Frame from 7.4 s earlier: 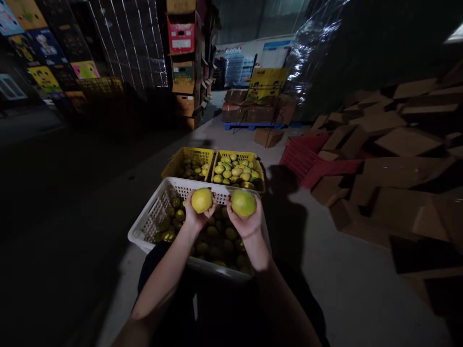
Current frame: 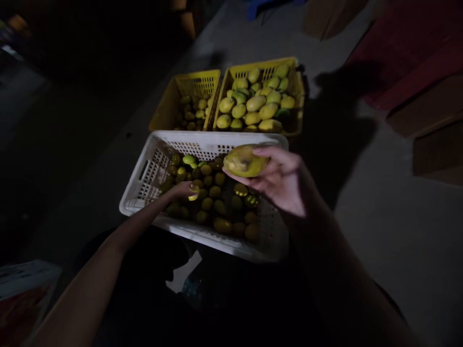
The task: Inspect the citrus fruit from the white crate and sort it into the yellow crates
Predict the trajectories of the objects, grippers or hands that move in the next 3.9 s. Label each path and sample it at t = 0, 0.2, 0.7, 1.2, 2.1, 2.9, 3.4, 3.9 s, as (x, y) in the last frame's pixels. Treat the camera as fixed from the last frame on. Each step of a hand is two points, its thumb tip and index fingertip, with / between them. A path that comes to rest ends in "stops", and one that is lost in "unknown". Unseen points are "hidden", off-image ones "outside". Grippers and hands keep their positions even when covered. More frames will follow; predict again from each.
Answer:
small yellow citrus fruit: (193, 193) (177, 154) (173, 170) (180, 165) (192, 149) (183, 142) (188, 146) (187, 142)
large blemished yellow-green citrus fruit: (245, 161) (239, 161) (221, 168) (232, 162) (225, 158) (219, 153) (218, 161) (223, 154)
left hand: (198, 192)/(195, 189) (172, 148)/(186, 154) (176, 192)/(180, 157) (175, 184)/(177, 148) (188, 159)/(191, 144) (174, 149)/(182, 133) (181, 153)/(188, 140) (176, 150)/(181, 130)
right hand: (253, 148)/(249, 146) (248, 140)/(236, 151) (225, 174)/(231, 154) (220, 180)/(241, 144) (219, 166)/(227, 151) (234, 156)/(233, 147) (220, 166)/(223, 151) (236, 160)/(233, 149)

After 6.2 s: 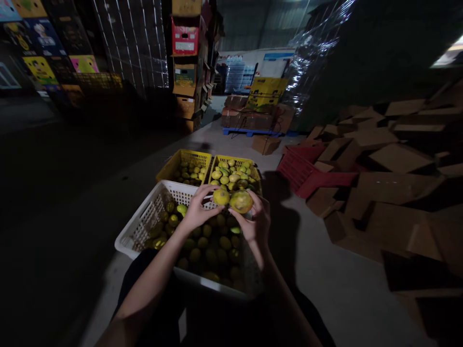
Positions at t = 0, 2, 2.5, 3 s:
small yellow citrus fruit: (221, 197) (206, 203) (203, 201) (200, 201)
large blemished yellow-green citrus fruit: (241, 201) hidden (233, 218) hidden
left hand: (224, 208)/(221, 189) (206, 192)/(215, 197) (200, 192)/(208, 196) (198, 193)/(205, 195)

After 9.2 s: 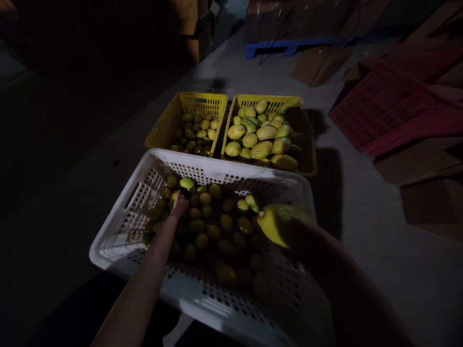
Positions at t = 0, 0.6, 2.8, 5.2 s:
large smooth yellow-green citrus fruit: hidden (267, 302) (317, 302) (295, 276)
small yellow-green citrus fruit: (176, 197) (188, 199) (241, 260) (183, 245)
left hand: (186, 205)/(189, 205) (194, 221)/(189, 175) (228, 233)/(242, 213) (169, 212)/(194, 227)

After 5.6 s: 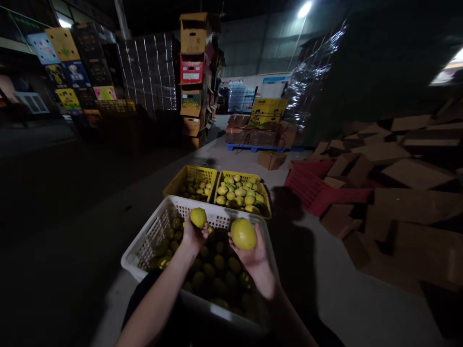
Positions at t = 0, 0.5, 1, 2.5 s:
small yellow-green citrus fruit: (198, 217) (206, 219) (210, 218) (213, 218)
left hand: (192, 211)/(202, 215) (202, 208)/(210, 214) (205, 211)/(212, 214) (209, 211)/(219, 212)

